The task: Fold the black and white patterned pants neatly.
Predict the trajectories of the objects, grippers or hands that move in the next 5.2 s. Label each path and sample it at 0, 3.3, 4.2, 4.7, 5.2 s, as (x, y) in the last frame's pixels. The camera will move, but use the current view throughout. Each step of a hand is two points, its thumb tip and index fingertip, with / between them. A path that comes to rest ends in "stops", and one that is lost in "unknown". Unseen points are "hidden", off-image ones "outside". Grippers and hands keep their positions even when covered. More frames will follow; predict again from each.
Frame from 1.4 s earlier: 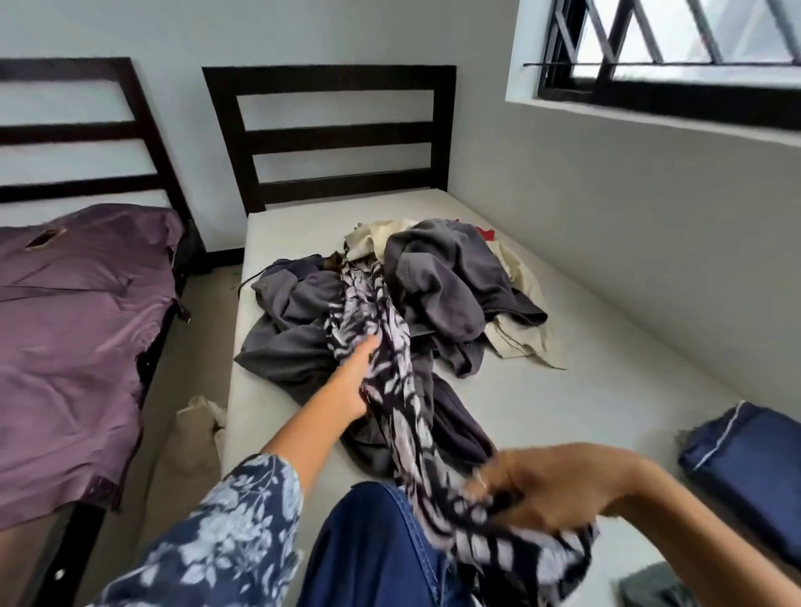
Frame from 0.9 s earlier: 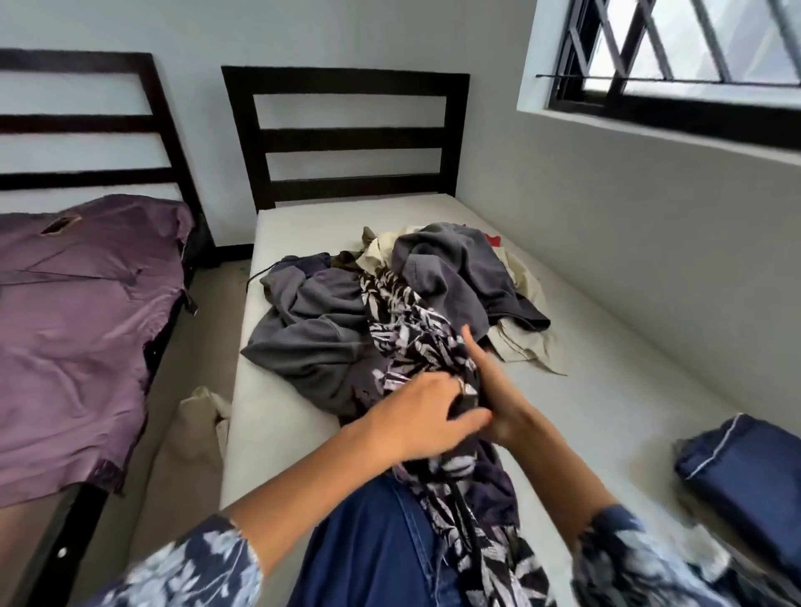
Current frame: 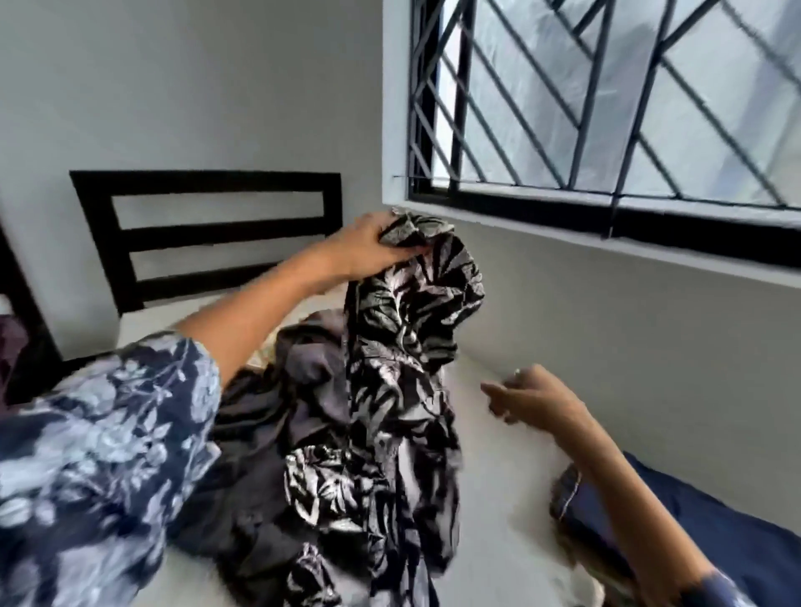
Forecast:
black and white patterned pants: (400, 388) (420, 273) (483, 228) (502, 179) (528, 115)
left hand: (430, 251)/(430, 234) outside outside unknown
right hand: (479, 383)/(492, 406) outside outside unknown

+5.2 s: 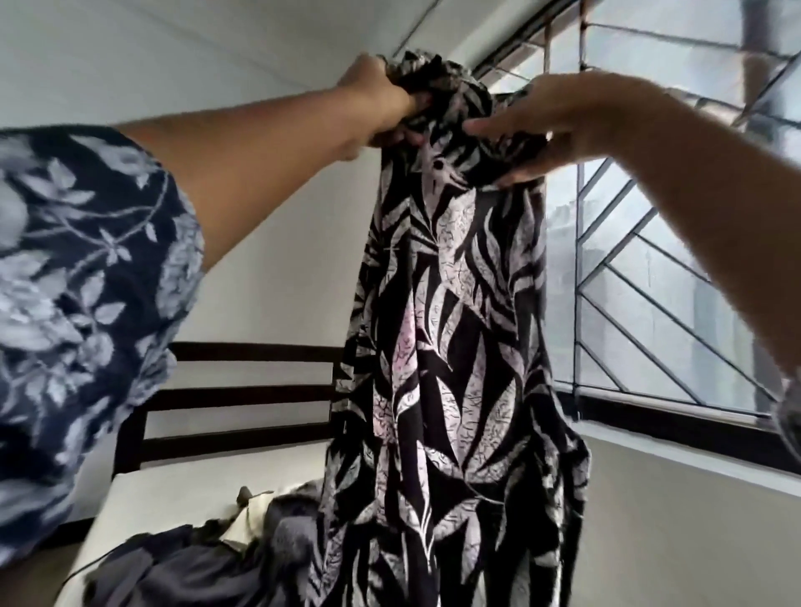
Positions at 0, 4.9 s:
black and white patterned pants: (451, 363) (505, 565)
left hand: (422, 82)/(407, 84) outside
right hand: (467, 134)/(488, 138) (486, 465)/(499, 465)

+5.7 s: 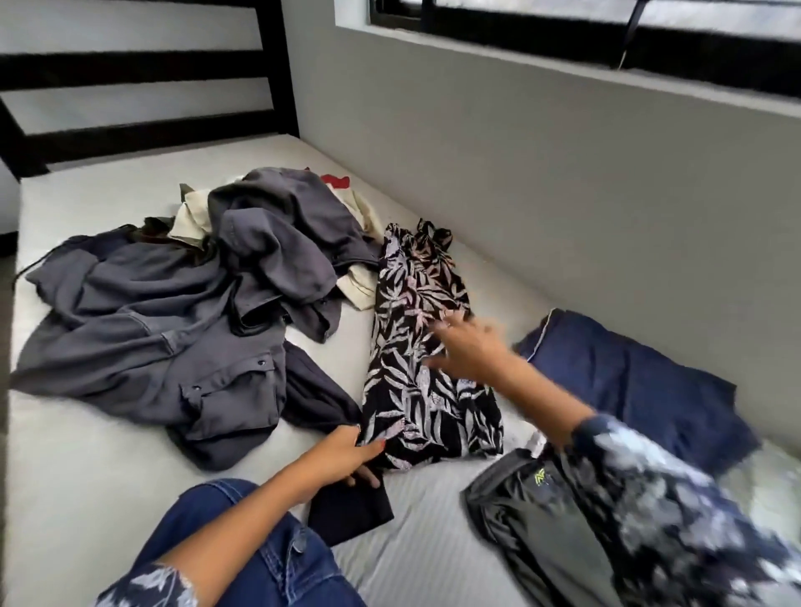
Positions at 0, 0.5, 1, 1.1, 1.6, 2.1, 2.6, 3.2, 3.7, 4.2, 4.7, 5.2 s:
black and white patterned pants: (419, 363) (428, 365) (448, 324) (447, 368) (446, 376) (431, 363) (434, 348) (427, 382) (415, 343) (430, 348) (441, 362) (580, 495)
left hand: (384, 443)/(383, 446) (393, 472)/(377, 404) (373, 343)/(377, 326) (366, 393)/(378, 377) (405, 367)/(408, 364) (396, 381)/(371, 359) (406, 401)/(375, 365) (387, 332)/(409, 360) (378, 358)/(388, 368) (386, 379)/(378, 383) (394, 303)/(389, 330) (449, 318)/(455, 339)
right hand: (421, 363)/(428, 325) (470, 463)/(448, 422) (528, 351)/(511, 337) (526, 411)/(505, 397) (504, 359)/(501, 365) (464, 365)/(479, 337) (423, 445)/(431, 397) (450, 417)/(428, 395) (417, 354)/(429, 338) (424, 406)/(432, 370) (447, 342)/(445, 336) (571, 383)/(576, 399)

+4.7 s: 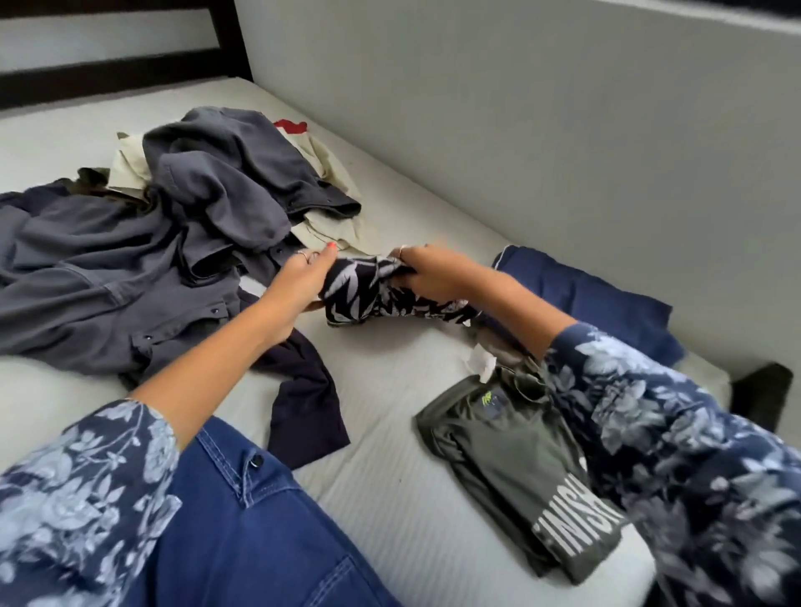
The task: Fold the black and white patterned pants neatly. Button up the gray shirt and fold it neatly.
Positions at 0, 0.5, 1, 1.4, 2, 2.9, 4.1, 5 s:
black and white patterned pants: (382, 290) (484, 359) (418, 394) (489, 260) (579, 291) (556, 290) stops
gray hooded button-up shirt: (138, 257) (138, 257) (138, 257) (138, 257) (138, 257) (138, 257) (133, 239) (83, 217)
left hand: (336, 236)/(336, 267) (382, 241)/(395, 267) (355, 288)/(362, 326) (345, 244)/(353, 275) (443, 274)/(434, 301) (134, 317)/(138, 332) (157, 290)/(107, 247) outside
right hand: (394, 275)/(393, 270) (495, 295)/(500, 310) (430, 336)/(442, 353) (508, 208)/(513, 222) (542, 347)/(542, 312) (323, 305)/(303, 293) (247, 310)/(254, 293) (173, 210)/(222, 240)

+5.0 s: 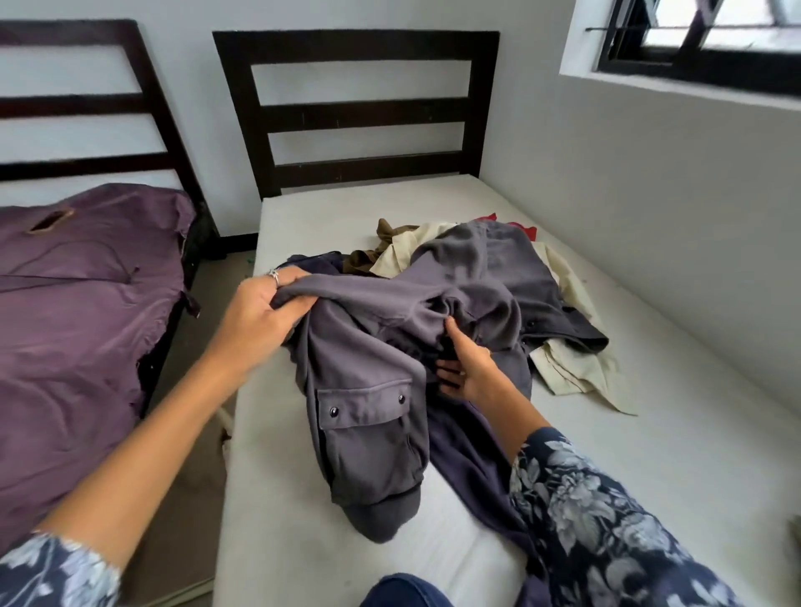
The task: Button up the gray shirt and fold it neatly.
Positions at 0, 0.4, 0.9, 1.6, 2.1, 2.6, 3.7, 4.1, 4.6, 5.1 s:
gray hooded button-up shirt: (394, 332) (368, 309) (405, 248) (477, 320) (515, 73) outside (433, 435) (447, 548) (438, 558) (442, 548)
left hand: (315, 293)/(326, 300) (261, 178)/(237, 206) unknown
right hand: (442, 322)/(463, 350) (545, 257)/(537, 257) outside unknown

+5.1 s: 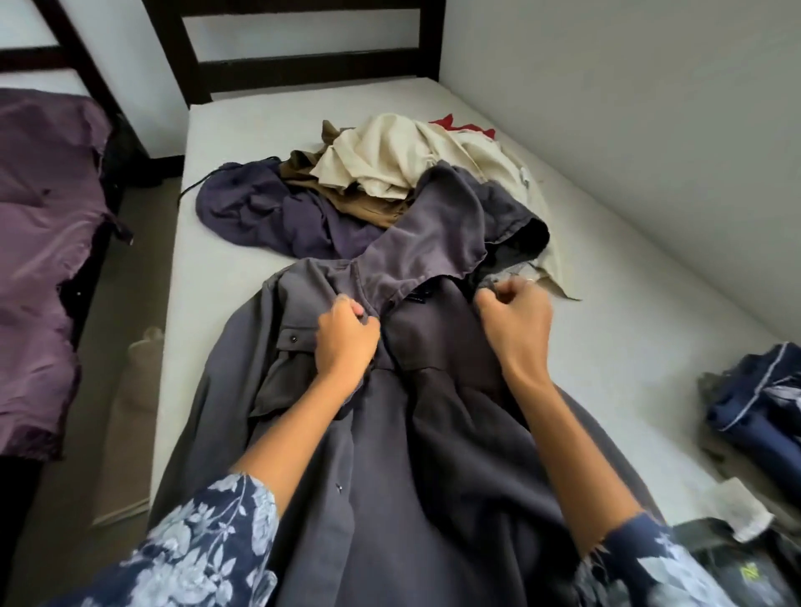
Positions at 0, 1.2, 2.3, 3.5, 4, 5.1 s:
gray hooded button-up shirt: (394, 438) (331, 432) (335, 441) (346, 439) (348, 437) (345, 447)
left hand: (365, 319)/(363, 318) (382, 308)/(400, 306) (385, 329)/(388, 323) (398, 336)/(404, 329) (393, 334)/(400, 330) (391, 331)/(401, 331)
right hand: (487, 292)/(487, 305) (385, 275)/(387, 285) (392, 324)/(393, 328) (412, 327)/(409, 329) (419, 325)/(411, 322) (407, 337)/(402, 333)

